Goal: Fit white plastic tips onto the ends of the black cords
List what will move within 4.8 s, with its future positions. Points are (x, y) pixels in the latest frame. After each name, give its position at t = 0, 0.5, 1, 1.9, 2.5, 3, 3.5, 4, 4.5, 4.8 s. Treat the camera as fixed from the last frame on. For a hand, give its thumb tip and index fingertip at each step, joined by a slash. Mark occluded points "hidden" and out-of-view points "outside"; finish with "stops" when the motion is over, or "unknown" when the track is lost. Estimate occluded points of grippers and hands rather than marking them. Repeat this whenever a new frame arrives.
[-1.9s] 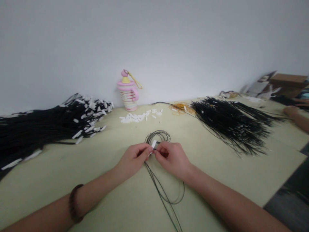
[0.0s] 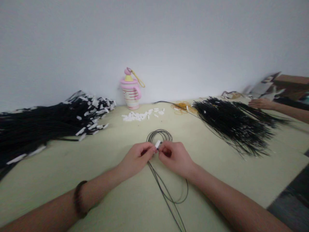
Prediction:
looped black cord bundle with white tips: (157, 146) (157, 147) (157, 147) (155, 144) (156, 145) (155, 144) (149, 139) stops
left hand: (157, 149)/(154, 157) (158, 149)/(155, 158) (157, 150)/(156, 158) (156, 146)/(154, 155) (156, 147)/(155, 155) (156, 147)/(155, 155) (149, 139)/(151, 142) (147, 137)/(148, 139) stops
right hand: (161, 154)/(161, 156) (160, 155)/(161, 158) (161, 154)/(161, 157) (160, 149)/(160, 152) (160, 149)/(160, 154) (160, 149)/(160, 152) (163, 147)/(160, 150) stops

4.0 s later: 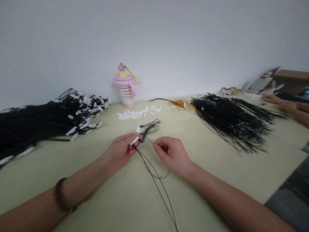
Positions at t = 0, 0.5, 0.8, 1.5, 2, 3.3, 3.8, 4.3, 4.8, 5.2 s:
left hand: (140, 135)/(142, 138) (140, 135)/(142, 138) (141, 135)/(142, 138) (141, 134)/(143, 138) (141, 135)/(143, 138) (143, 137)/(144, 141) (144, 137)/(145, 141) (144, 137)/(146, 142) (146, 138)/(147, 143) (146, 138)/(147, 144)
right hand: (157, 147)/(155, 150) (157, 147)/(154, 150) (157, 148)/(154, 151) (157, 150)/(154, 153) (156, 151)/(153, 154) (155, 153)/(154, 157) (155, 154)/(155, 158) (155, 155)/(155, 159) stops

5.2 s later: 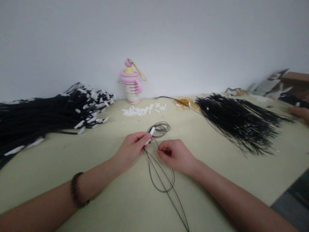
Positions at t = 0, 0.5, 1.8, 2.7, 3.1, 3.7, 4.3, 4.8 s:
looped black cord bundle with white tips: (152, 135) (152, 135) (154, 137) (154, 137) (155, 137) (157, 139) stops
left hand: (153, 135)/(154, 140) (153, 135)/(154, 140) (155, 138)/(156, 143) (155, 138)/(156, 143) (155, 138)/(156, 143) (157, 140)/(154, 148) stops

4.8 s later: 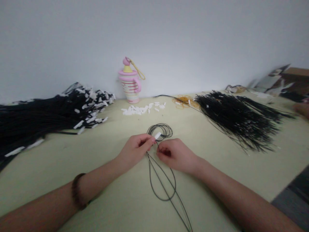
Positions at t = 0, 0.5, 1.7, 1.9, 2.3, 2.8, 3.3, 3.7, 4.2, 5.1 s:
looped black cord bundle with white tips: (156, 138) (156, 138) (155, 136) (154, 137) (156, 138) (155, 138) (150, 132) (154, 133) (161, 142) (151, 134)
left hand: (156, 139)/(154, 147) (156, 140)/(154, 147) (154, 138)/(155, 145) (155, 138)/(155, 145) (156, 141)/(156, 148) (156, 139)/(156, 147) (150, 130)/(150, 136) (148, 130)/(149, 140) (159, 145)/(157, 153) (152, 134)/(152, 140)
right hand: (162, 155)/(163, 158) (162, 154)/(163, 158) (160, 148)/(162, 153) (160, 145)/(162, 151) (161, 147)/(164, 152) (161, 146)/(162, 152) (162, 145)/(160, 149) (168, 135)/(166, 136) (174, 125)/(170, 126) (155, 154)/(154, 160)

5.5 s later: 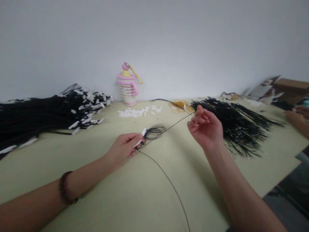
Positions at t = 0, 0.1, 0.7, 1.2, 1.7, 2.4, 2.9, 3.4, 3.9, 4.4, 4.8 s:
looped black cord bundle with white tips: (145, 137) (145, 136) (143, 136) (142, 135) (142, 136) (148, 141) (143, 134) (160, 167) (145, 136) (142, 134) (145, 135)
left hand: (144, 136)/(144, 142) (144, 136)/(144, 142) (143, 135)/(144, 140) (142, 134)/(143, 139) (142, 134)/(143, 140) (149, 143)/(148, 151) (141, 132)/(142, 138) (140, 147)/(135, 154) (145, 140)/(142, 149) (141, 132)/(141, 139) (144, 136)/(144, 144)
right hand: (201, 110)/(199, 107) (205, 106)/(202, 104) (157, 146)/(155, 150) (157, 147)/(155, 151) (157, 145)/(155, 150) (153, 151)/(153, 157) (150, 146)/(146, 148) (167, 132)/(161, 133) (151, 157)/(140, 149) (191, 113)/(188, 113) (162, 134)/(160, 137)

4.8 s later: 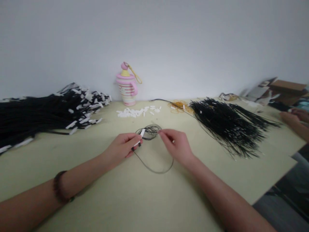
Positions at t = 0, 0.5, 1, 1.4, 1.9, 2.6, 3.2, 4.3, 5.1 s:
looped black cord bundle with white tips: (144, 135) (145, 138) (143, 137) (144, 137) (144, 137) (145, 138) (147, 139) stops
left hand: (143, 137)/(142, 144) (145, 139)/(145, 146) (145, 136)/(144, 144) (145, 137)/(144, 144) (144, 138)/(144, 144) (144, 140)/(144, 147) (146, 142)/(144, 149) (146, 144)/(144, 152) (147, 144)/(144, 152)
right hand: (161, 134)/(159, 137) (156, 150)/(157, 156) (157, 152)/(158, 157) (157, 152)/(158, 157) (156, 152)/(158, 158) (157, 149)/(156, 153) (156, 148)/(156, 154) (155, 150)/(154, 156) (154, 151)/(155, 158)

